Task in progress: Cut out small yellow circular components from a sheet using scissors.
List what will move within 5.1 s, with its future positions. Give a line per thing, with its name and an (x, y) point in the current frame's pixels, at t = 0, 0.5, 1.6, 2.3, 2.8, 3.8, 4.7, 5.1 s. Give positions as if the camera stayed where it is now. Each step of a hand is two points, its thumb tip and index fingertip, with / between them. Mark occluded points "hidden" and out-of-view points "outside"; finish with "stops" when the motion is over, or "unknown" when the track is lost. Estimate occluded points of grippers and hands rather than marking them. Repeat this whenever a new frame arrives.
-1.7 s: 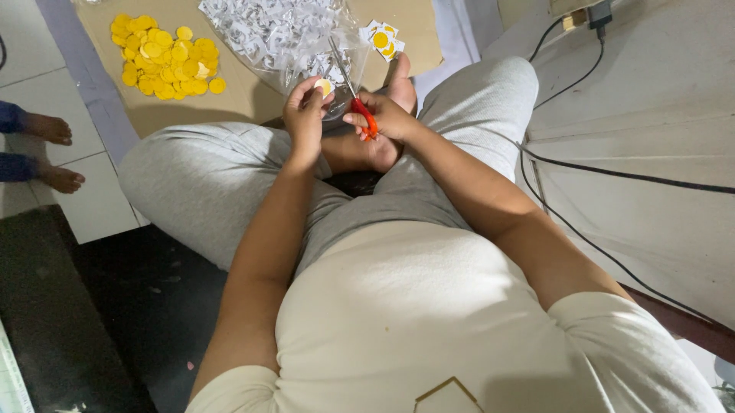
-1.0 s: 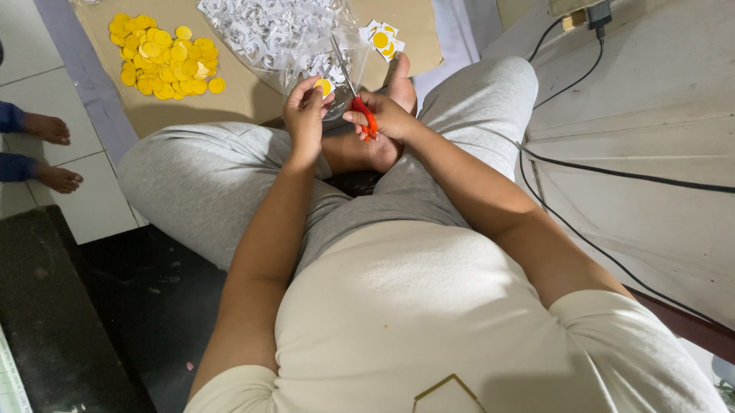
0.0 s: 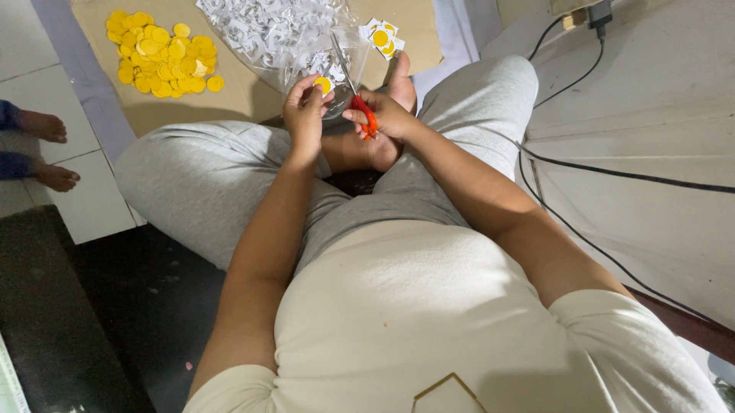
right hand: (344, 113)/(350, 113) (348, 110)/(345, 106) (351, 123)/(346, 113) (352, 126)/(345, 116) (352, 123)/(344, 116) (349, 118)/(352, 117) (337, 110)/(341, 111) (340, 110)/(341, 108)

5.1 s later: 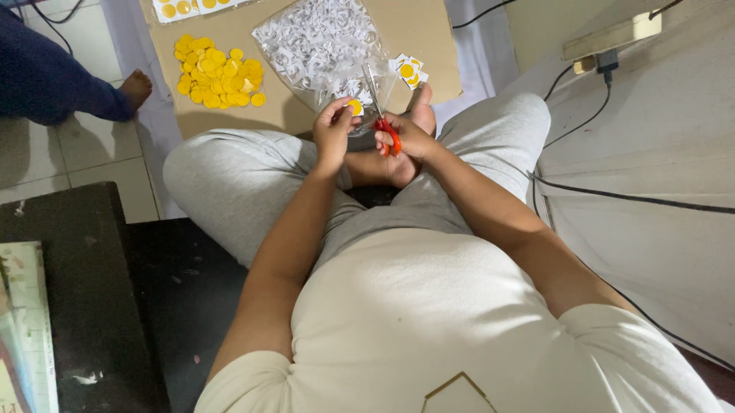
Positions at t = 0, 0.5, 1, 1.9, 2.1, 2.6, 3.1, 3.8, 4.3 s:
yellow circle on white paper: (355, 108) (338, 101) stops
left hand: (351, 106)/(349, 96) (338, 103)/(330, 93) (339, 109)/(333, 98) stops

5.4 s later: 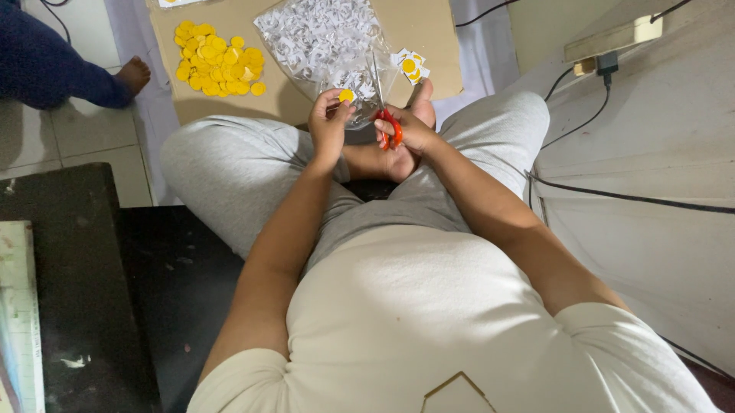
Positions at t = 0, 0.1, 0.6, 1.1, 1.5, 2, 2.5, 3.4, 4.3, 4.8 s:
yellow circle on white paper: (346, 96) (346, 96) (346, 97) (351, 97) (357, 92) (358, 86) (364, 87) stops
left hand: (347, 102)/(342, 90) (348, 102)/(342, 90) (348, 102)/(341, 88) (349, 101)/(347, 87) (354, 97)/(351, 82) (355, 90)/(355, 78) (363, 90)/(362, 80) stops

